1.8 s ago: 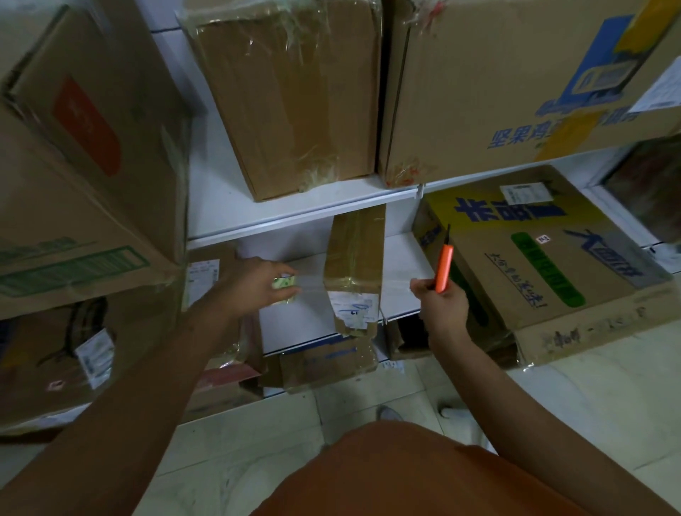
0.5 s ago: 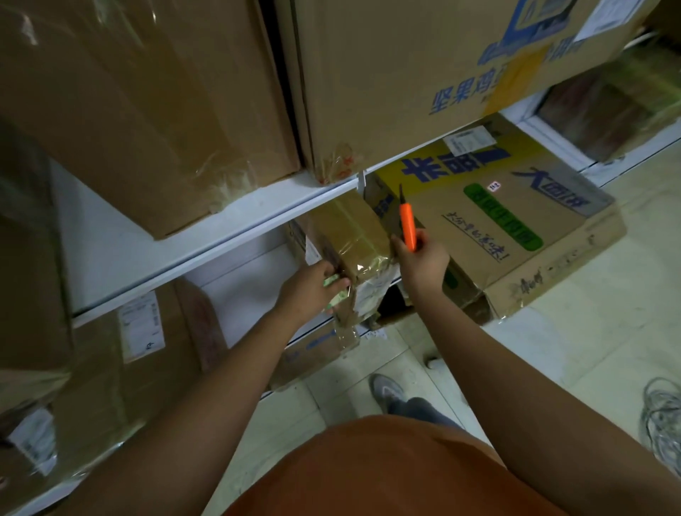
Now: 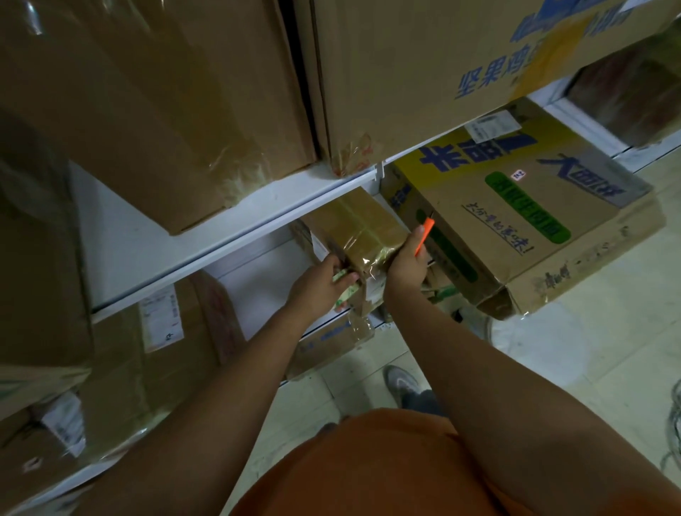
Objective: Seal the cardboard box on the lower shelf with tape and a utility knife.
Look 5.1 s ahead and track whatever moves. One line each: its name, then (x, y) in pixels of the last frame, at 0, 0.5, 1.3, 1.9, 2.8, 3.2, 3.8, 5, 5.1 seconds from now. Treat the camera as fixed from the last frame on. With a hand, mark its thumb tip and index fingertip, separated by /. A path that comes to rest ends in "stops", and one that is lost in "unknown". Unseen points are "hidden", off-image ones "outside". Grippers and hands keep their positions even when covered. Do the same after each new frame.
orange utility knife: (424, 236) (408, 252) (367, 266) (342, 306) (377, 314) (401, 278) (392, 250) (387, 225) (367, 260)
roll of clear tape with green print: (344, 287) (347, 286) (341, 310) (311, 329) (325, 304) (318, 302) (268, 311) (240, 278) (241, 276)
small taped brown cardboard box: (352, 243) (350, 242) (341, 242) (326, 257) (345, 251) (343, 256) (324, 278) (333, 257) (334, 258)
left hand: (359, 274)/(345, 272) (361, 272)/(345, 272) (355, 289)/(347, 278) (328, 307)/(331, 307) (341, 285)/(340, 284) (327, 279)/(322, 282) (262, 286)/(262, 293) (254, 253)/(245, 254) (255, 256)/(246, 258)
right hand: (422, 230)/(409, 237) (393, 268)/(423, 255) (349, 277)/(361, 244) (359, 324)/(357, 301) (386, 338)/(391, 316) (383, 288)/(402, 276) (385, 292)/(381, 226) (386, 245)/(401, 218) (347, 268)/(354, 264)

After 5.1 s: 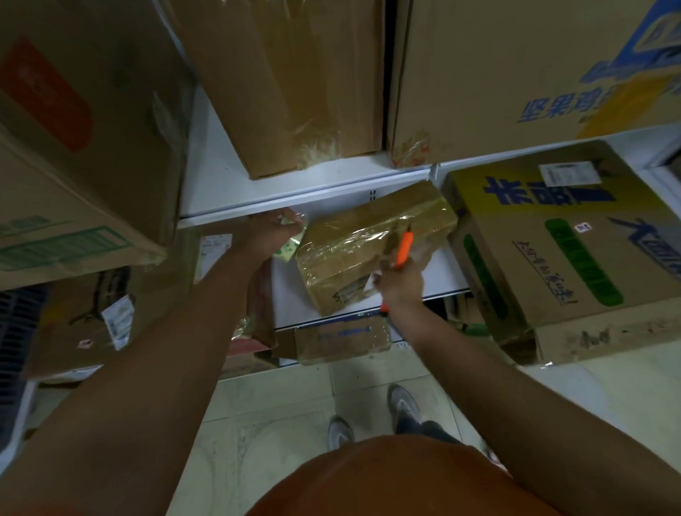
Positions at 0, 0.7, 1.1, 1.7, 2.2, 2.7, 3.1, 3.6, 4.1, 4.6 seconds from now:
orange utility knife: (401, 259) (374, 228) (370, 250) (417, 258) (419, 252) (417, 250) (409, 238) (427, 257) (399, 241) (404, 258)
roll of clear tape with green print: (289, 239) (307, 289) (329, 303) (299, 328) (314, 318) (330, 309) (348, 290) (364, 279) (359, 305) (351, 299)
small taped brown cardboard box: (372, 247) (349, 259) (341, 258) (341, 258) (341, 258) (341, 258) (341, 258) (358, 250) (357, 249) (352, 250)
left hand: (306, 225)/(297, 226) (315, 260)/(320, 261) (342, 265)/(349, 270) (320, 327)/(309, 296) (332, 313)/(316, 291) (346, 305)/(334, 292) (359, 285)/(343, 282) (376, 272)/(359, 275) (372, 285)/(378, 274) (372, 274)/(367, 281)
right hand: (381, 261)/(389, 260) (369, 239)/(378, 235) (346, 271)/(359, 275) (394, 268)/(400, 278) (398, 258)/(402, 265) (397, 258)/(401, 265) (397, 239)/(406, 258) (415, 256)/(412, 272) (372, 249)/(396, 262) (401, 263)/(408, 275)

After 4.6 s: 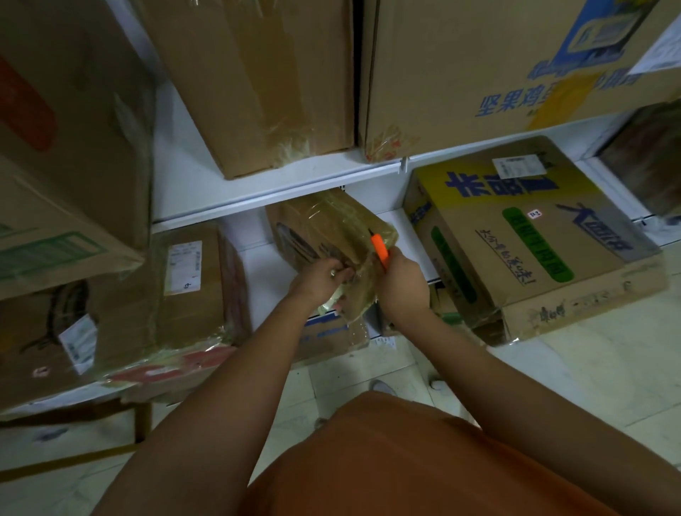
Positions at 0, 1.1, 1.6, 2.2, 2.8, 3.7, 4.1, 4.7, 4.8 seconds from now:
orange utility knife: (381, 251) (379, 264) (375, 242) (381, 230) (385, 267) (411, 299) (486, 284) (607, 346) (597, 333)
roll of clear tape with green print: (332, 296) (324, 299) (292, 328) (294, 303) (253, 312) (307, 322) (385, 300) (464, 315) (475, 316)
small taped brown cardboard box: (330, 247) (319, 251) (319, 254) (312, 255) (332, 251) (330, 260) (317, 271) stops
left hand: (350, 269)/(346, 277) (332, 277)/(337, 281) (301, 295)/(310, 303) (288, 272)/(299, 275) (241, 286)/(255, 281) (312, 296)/(321, 298) (383, 292)/(393, 281) (472, 322)/(466, 302) (480, 328)/(486, 313)
right hand: (378, 256)/(385, 267) (364, 265)/(376, 282) (356, 242)/(366, 259) (354, 244)/(379, 237) (405, 281)/(379, 241) (402, 301)/(394, 295) (475, 286)/(485, 276) (592, 324)/(590, 339) (582, 310)/(586, 328)

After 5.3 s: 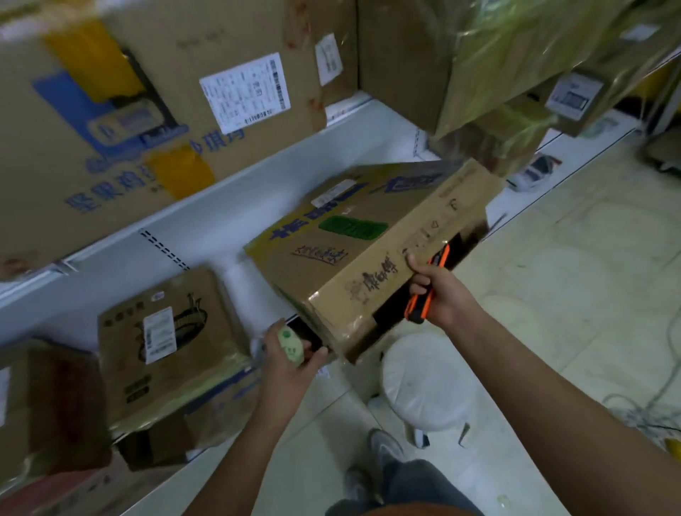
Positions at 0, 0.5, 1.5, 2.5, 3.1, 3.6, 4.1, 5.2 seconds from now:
orange utility knife: (430, 282) (389, 246) (357, 173) (359, 223) outside outside stops
roll of clear tape with green print: (287, 346) (221, 372) (204, 310) (313, 265) (309, 257) (324, 285) (289, 225) (259, 294)
noodle carton with yellow, blue and green print: (372, 255) (386, 254) (335, 239) (346, 249) (334, 249) (352, 259) (349, 249) (319, 355)
left hand: (324, 354)/(286, 324) (325, 367)/(241, 317) (260, 292)/(222, 266) (295, 230)/(316, 227) (284, 227)/(307, 229) (300, 251)/(325, 247) (290, 199)/(309, 193) (227, 264)/(250, 248)
right hand: (405, 259)/(406, 256) (352, 230)/(364, 232) (354, 185)/(352, 146) (348, 228)/(338, 205) outside (382, 216)/(422, 184) (368, 212)/(402, 175) (296, 284)/(295, 238)

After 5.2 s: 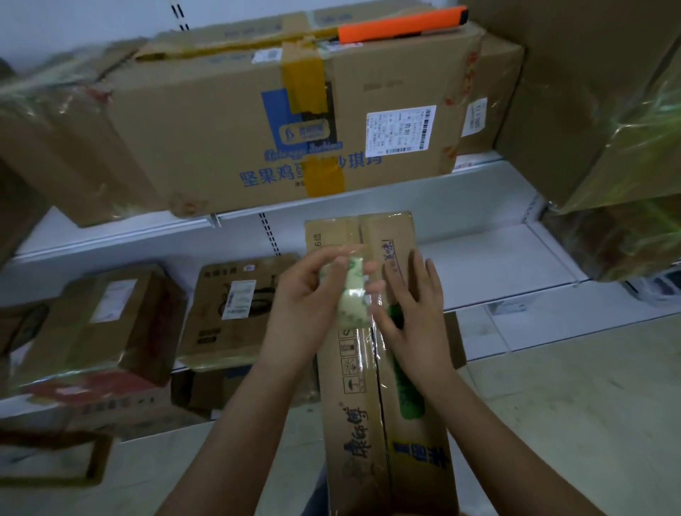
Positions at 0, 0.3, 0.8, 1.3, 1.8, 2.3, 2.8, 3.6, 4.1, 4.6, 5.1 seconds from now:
roll of clear tape with green print: (353, 291) (365, 278) (380, 276) (394, 264) (388, 262) (390, 264) (388, 261) (398, 361) (393, 361) (387, 336) (361, 233)
noodle carton with yellow, blue and green print: (378, 367) (392, 350) (394, 332) (394, 332) (394, 332) (394, 332) (391, 329) (394, 341) (391, 342) (385, 331) (370, 288)
left hand: (340, 258)/(360, 252) (360, 241)/(375, 235) (378, 218)/(388, 216) (388, 193)/(393, 188) (381, 196)/(382, 206) (373, 194)/(376, 192) (390, 211)/(389, 222) (380, 211)/(378, 189) (373, 249)/(384, 217) (359, 312)/(384, 282) (340, 235)/(356, 218)
right hand: (377, 298)/(390, 259) (403, 284)/(404, 259) (380, 291)/(382, 298) (394, 244)/(401, 272) (393, 230)/(410, 261) (393, 233)/(387, 266) (388, 232)/(394, 273) (393, 332)/(383, 361) (383, 325)/(379, 360) (397, 334)/(381, 359) (372, 244)/(371, 263)

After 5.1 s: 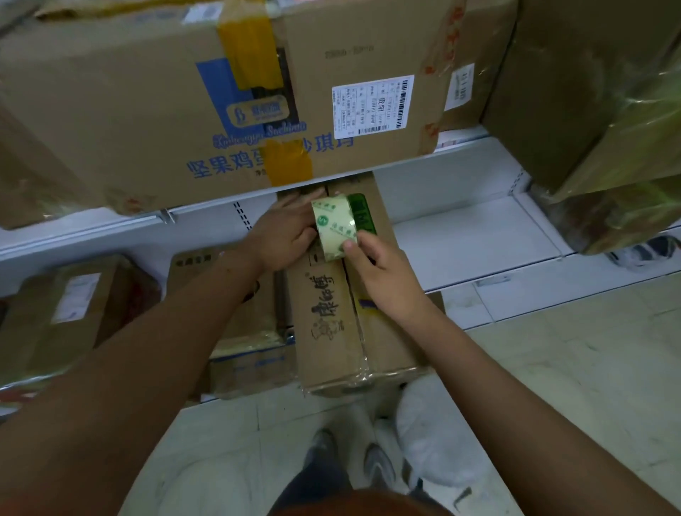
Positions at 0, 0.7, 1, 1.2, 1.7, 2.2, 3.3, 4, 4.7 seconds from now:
orange utility knife: outside outside outside outside outside outside outside (324, 221) (320, 225)
roll of clear tape with green print: (335, 226) (340, 369) (345, 423) (360, 418) (333, 338) (333, 338) (333, 338) (333, 338) (347, 408)
noodle carton with yellow, blue and green print: (346, 287) (331, 288) (333, 298) (333, 305) (330, 306) (303, 292) (301, 311) (291, 296) (297, 288)
left hand: (314, 226)/(331, 205) (331, 217)/(337, 189) (333, 228)/(339, 193) (334, 236)/(340, 196) (331, 216)/(333, 186) (344, 290)/(325, 231) (337, 280)/(316, 241) (265, 306)/(275, 334) (352, 356)/(337, 347)
right hand: (345, 241)/(346, 261) (363, 321)/(385, 378) (368, 367)/(375, 425) (374, 380)/(380, 432) (403, 308)/(381, 357) (368, 261)/(355, 303) outside (329, 235)/(343, 219) (331, 241)/(342, 235)

